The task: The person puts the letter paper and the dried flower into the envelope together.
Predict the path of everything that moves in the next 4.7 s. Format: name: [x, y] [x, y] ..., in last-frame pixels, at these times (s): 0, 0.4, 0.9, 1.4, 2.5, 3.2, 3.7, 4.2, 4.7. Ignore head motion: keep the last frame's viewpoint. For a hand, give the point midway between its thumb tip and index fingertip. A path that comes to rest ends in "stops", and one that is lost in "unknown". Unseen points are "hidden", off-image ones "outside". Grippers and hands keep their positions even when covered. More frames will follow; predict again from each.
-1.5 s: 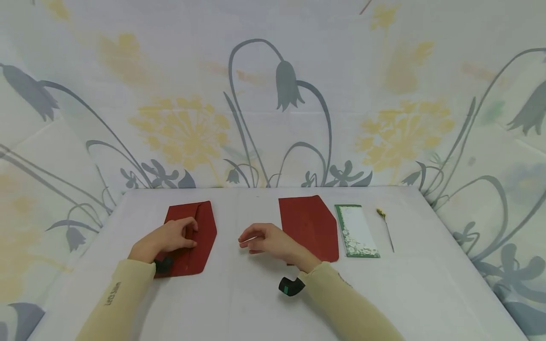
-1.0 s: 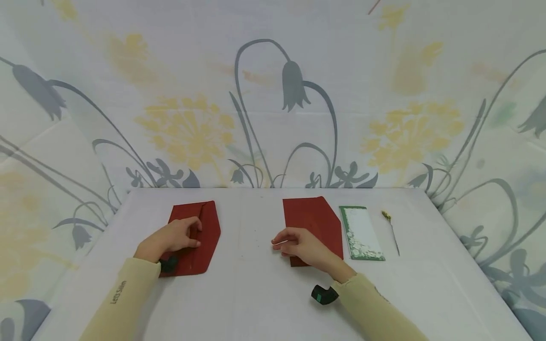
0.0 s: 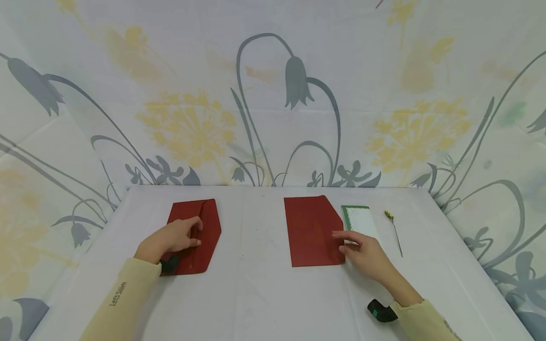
left hand: [205, 237] [204, 239] [205, 227] [239, 229] [303, 228] [312, 233] [316, 234] stops
right hand: [338, 242] [334, 249] [329, 253] [326, 261] stops

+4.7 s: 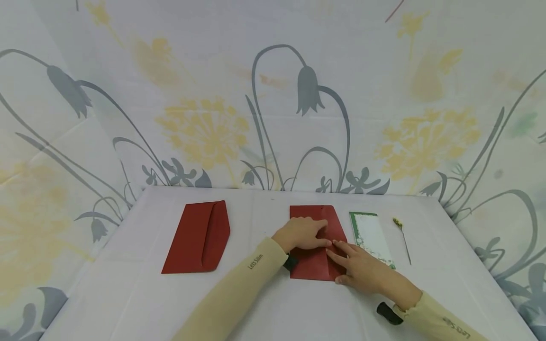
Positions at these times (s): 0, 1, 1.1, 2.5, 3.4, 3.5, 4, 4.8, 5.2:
green-bordered letter paper: [371, 239] [371, 239] [371, 239] [371, 239] [371, 239] [371, 239] [371, 238] [372, 231] [357, 229]
right hand: [332, 264] [332, 266] [333, 266] [365, 239] [381, 239] [380, 240] [379, 240] [382, 231] [368, 230]

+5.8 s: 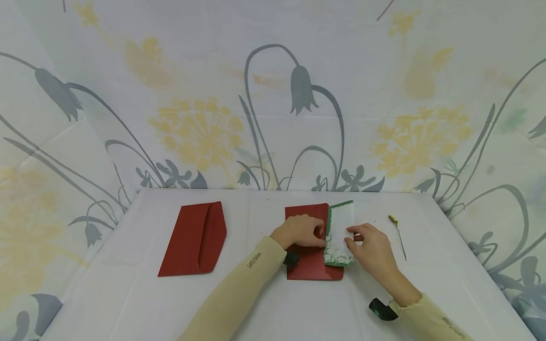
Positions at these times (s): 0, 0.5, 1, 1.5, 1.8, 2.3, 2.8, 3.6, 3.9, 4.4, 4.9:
green-bordered letter paper: [340, 234] [335, 238] [331, 240] [328, 240] [327, 241] [328, 241] [328, 243] [327, 243] [326, 244] hidden hidden
right hand: [348, 235] [343, 237] [338, 239] [332, 241] [329, 241] [333, 241] [336, 244] [333, 245] [330, 245] stops

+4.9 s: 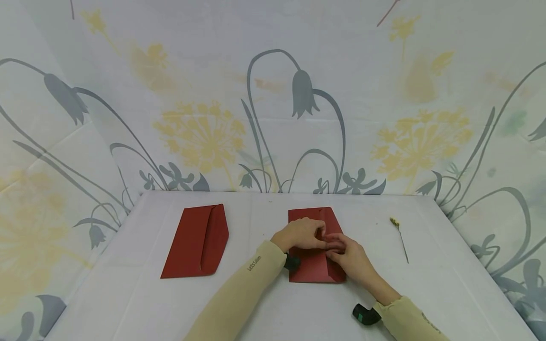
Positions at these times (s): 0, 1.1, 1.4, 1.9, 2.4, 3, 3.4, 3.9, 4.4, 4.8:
dried yellow flower: [401, 238] [401, 238] [401, 238] [401, 238] [401, 237] [397, 236] [395, 237] [391, 234] [378, 235] [357, 238]
right hand: [328, 244] [367, 234] [389, 231] [400, 239] [398, 238] [399, 238] [399, 237] [394, 237] [375, 237] [356, 238]

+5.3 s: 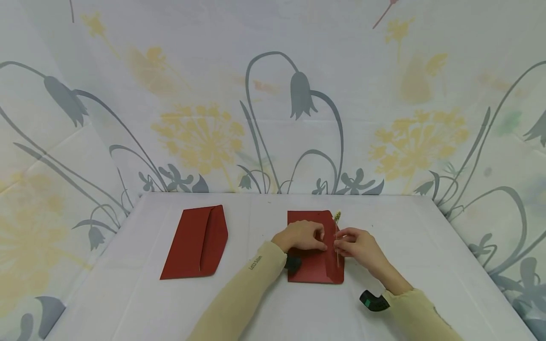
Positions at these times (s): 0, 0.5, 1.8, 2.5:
dried yellow flower: [337, 238] [330, 239] [322, 233] hidden
right hand: [337, 238] [331, 240] [323, 241] [321, 243]

